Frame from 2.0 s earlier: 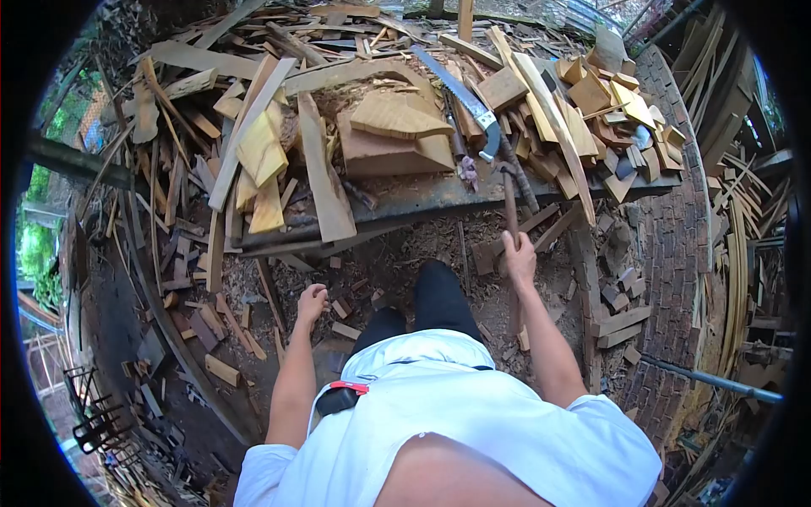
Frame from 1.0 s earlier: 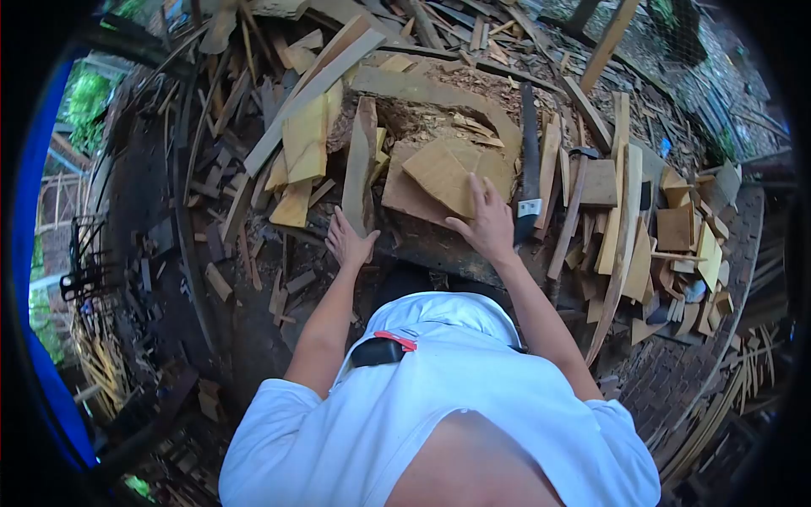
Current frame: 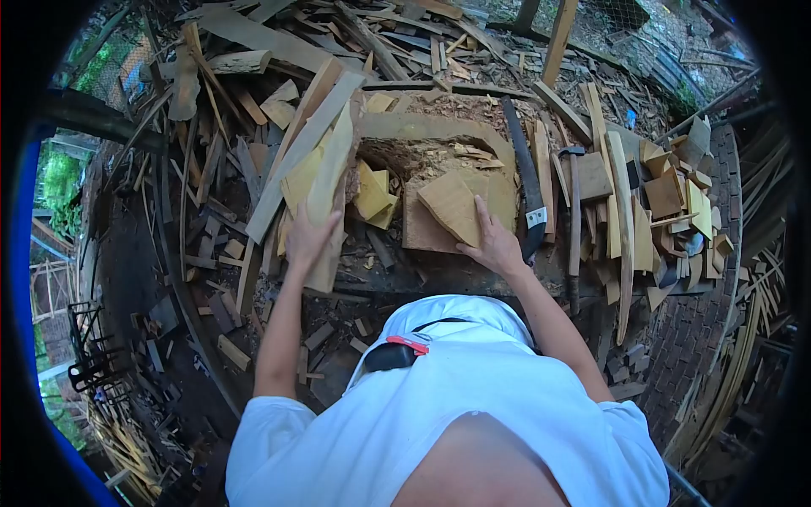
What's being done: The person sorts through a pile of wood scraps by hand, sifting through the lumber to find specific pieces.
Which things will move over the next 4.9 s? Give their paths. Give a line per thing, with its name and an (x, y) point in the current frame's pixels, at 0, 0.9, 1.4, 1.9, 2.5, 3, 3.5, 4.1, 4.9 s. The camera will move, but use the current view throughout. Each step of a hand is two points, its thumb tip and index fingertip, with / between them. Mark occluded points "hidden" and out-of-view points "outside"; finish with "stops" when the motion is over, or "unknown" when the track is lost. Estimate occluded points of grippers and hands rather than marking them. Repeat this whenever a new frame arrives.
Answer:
tan wedge-shaped wood block: (452, 205) (457, 210) (457, 211) (464, 167) (471, 164) stops
pale tapered board with bark edge: (329, 196) (334, 201) (334, 201) (334, 201) (334, 201) (334, 201) (335, 215) (323, 150) (317, 166)
long flat grey-brown plank: (300, 150) (300, 150) (307, 144) (288, 150) (276, 178) (615, 200) (550, 175) (543, 181) (503, 296)
chisel with grey handle: hidden hidden hidden hidden hidden hidden (411, 268) (411, 268) (375, 243)
left hand: (338, 214)/(307, 197) (261, 217)/(256, 199) (275, 228)/(260, 196) (262, 219)/(258, 211) (249, 236)/(249, 232) (467, 264)/(439, 241) (360, 250)/(350, 252) (315, 170)/(321, 170) (402, 253)/(365, 248)
right hand: (462, 248)/(481, 196) (462, 251)/(484, 199) (462, 251)/(484, 200) (468, 209)/(491, 163) (429, 222)/(430, 182) (569, 248)/(568, 218) (548, 280)/(548, 273) (517, 277)/(520, 274) (560, 337)/(559, 324)

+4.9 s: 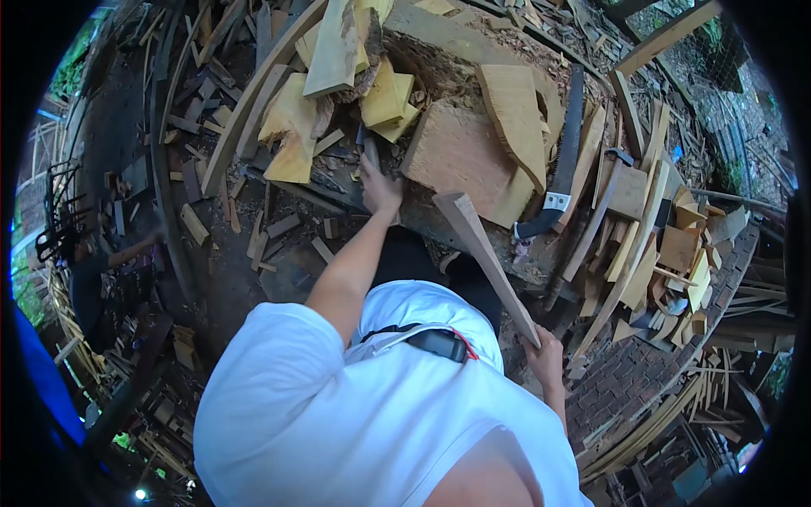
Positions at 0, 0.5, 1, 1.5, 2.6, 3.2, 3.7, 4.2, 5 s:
long flat grey-brown plank: (488, 266) (526, 269) (594, 272) (453, 272) (436, 218) (447, 227) (454, 232) stops
chisel with grey handle: (371, 155) (412, 209) (589, 181) hidden hidden (558, 140) stops
left hand: (398, 176)/(358, 157) (414, 264)/(410, 215) (590, 240)/(582, 216) (409, 237)/(411, 231) (398, 200)/(406, 207) (394, 198)/(398, 207) (431, 221)/(403, 223) (442, 247)/(417, 238) (523, 253)/(523, 227)
right hand: (528, 339)/(532, 324) (545, 340)/(552, 320) (565, 351)/(568, 345) (511, 329)/(514, 294) (508, 286)/(500, 242) (507, 273)/(503, 240) (541, 276)/(546, 251) (562, 174)/(590, 174) (557, 156)/(569, 157)

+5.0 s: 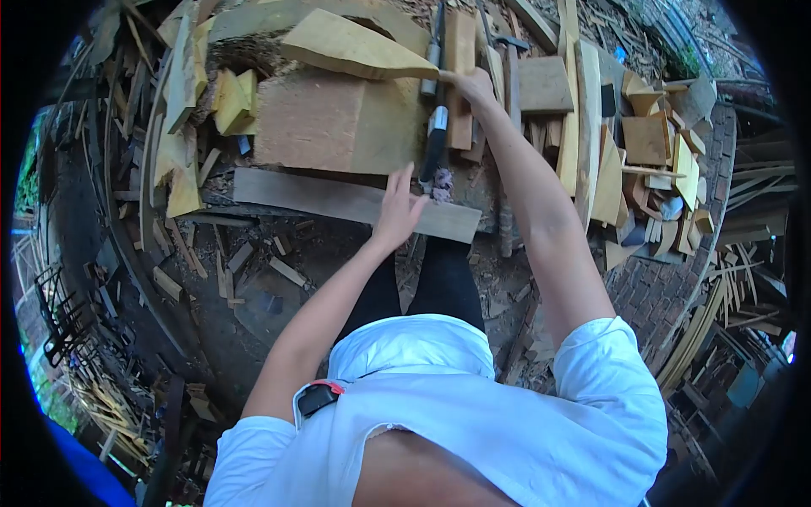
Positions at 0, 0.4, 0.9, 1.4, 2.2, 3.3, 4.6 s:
orange-brown rectangular wood block: (460, 79) (531, 114) (590, 198) (590, 198) (539, 192) (408, 258) (345, 213)
curved hand saw with black handle: (437, 108) (434, 84) stops
small pink rag: (441, 185) (441, 185) (441, 176) (451, 136) stops
long dark-handled curved blade tool: (507, 222) (507, 222) (507, 222) (507, 222) (523, 97) (500, 88) (500, 88)
left hand: (425, 196)/(414, 167) (439, 144)/(427, 127) (444, 162)/(438, 162) (487, 193)/(471, 184) (544, 198)/(528, 190) (361, 263)/(358, 243) (359, 207)/(333, 224)
right hand: (435, 76)/(461, 76) (531, 90)/(516, 76) (602, 203)/(565, 193) (600, 195)/(568, 191) (564, 209)/(526, 198) (426, 255)/(418, 255) (382, 224)/(355, 209)

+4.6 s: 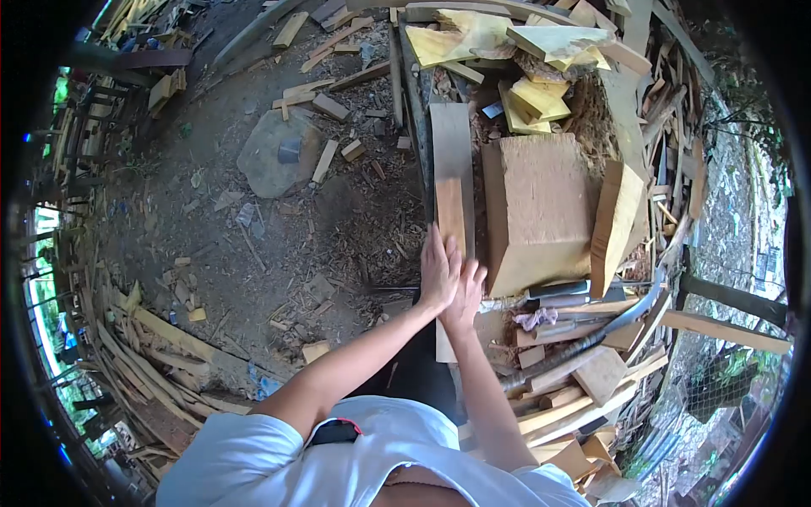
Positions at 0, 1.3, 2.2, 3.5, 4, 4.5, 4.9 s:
orange-brown rectangular wood block: (452, 241) (442, 142) (456, 207) (461, 163) (456, 276) (456, 211) (446, 136)
left hand: (459, 253)/(431, 226) (453, 140)/(421, 117) (463, 210)/(435, 178) (468, 158)/(443, 131) (461, 281)/(435, 251) (461, 212)/(434, 184) (453, 131)/(429, 110)
right hand: (444, 279)/(456, 249) (431, 164)/(445, 148) (447, 236)/(457, 209) (449, 191)/(467, 168) (447, 311)/(454, 286) (447, 248)/(461, 217) (440, 168)/(453, 153)

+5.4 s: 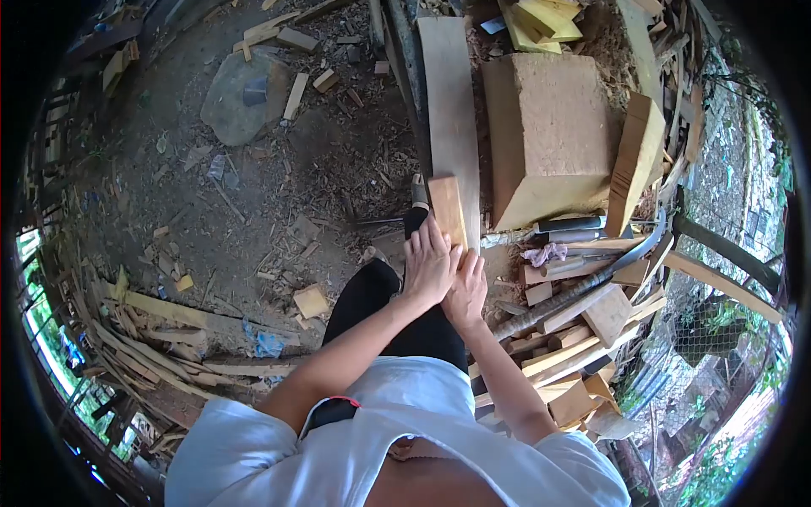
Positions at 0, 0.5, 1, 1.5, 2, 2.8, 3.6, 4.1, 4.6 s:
orange-brown rectangular wood block: (452, 234) (439, 67) (468, 259) (458, 80) (464, 208) (457, 98) (442, 40) (459, 236) (452, 59)
left hand: (457, 247)/(429, 215) (454, 25)/(423, 9) (472, 274)/(447, 236) (464, 76)/(436, 43) (471, 221)/(441, 183) (463, 89)/(436, 59) (447, 32)/(422, 11) (463, 246)/(438, 212) (447, 25)/(416, 6)
right hand: (448, 272)/(458, 245) (428, 61)/(452, 44) (458, 290)/(471, 268) (444, 116)/(462, 83) (457, 250)/(469, 222) (444, 136)/(467, 108) (437, 70)/(455, 49) (450, 275)/(457, 248) (434, 58)/(449, 39)

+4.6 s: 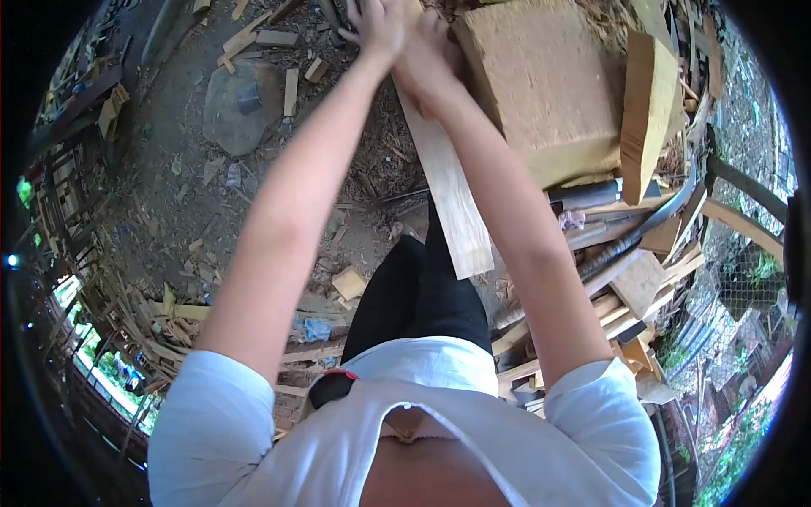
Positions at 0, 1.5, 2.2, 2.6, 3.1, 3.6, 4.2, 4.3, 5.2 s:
long flat grey-brown plank: (438, 158) (438, 158) (410, 179) (409, 122) (423, 111) (424, 104) (405, 121) (408, 152) (633, 325)
orange-brown rectangular wood block: (413, 32) (458, 174) (496, 263) (499, 258) (509, 245) (486, 243) (505, 261) (513, 271) (537, 378)
left hand: outside (468, 176)/(428, 140) (452, 201)/(431, 190) (452, 141)/(423, 128) (452, 136)/(423, 117) (455, 139)/(424, 110) (418, 165)/(377, 126) (404, 178)/(378, 143) (537, 323)/(558, 287)
right hand: (386, 39)/(402, 11) (461, 214)/(464, 172) (492, 289)/(505, 264) (489, 285)/(508, 259) (494, 278)/(518, 254) (478, 277)/(497, 246) (491, 257)/(510, 232) (466, 256)/(470, 234) (581, 346)/(578, 340)

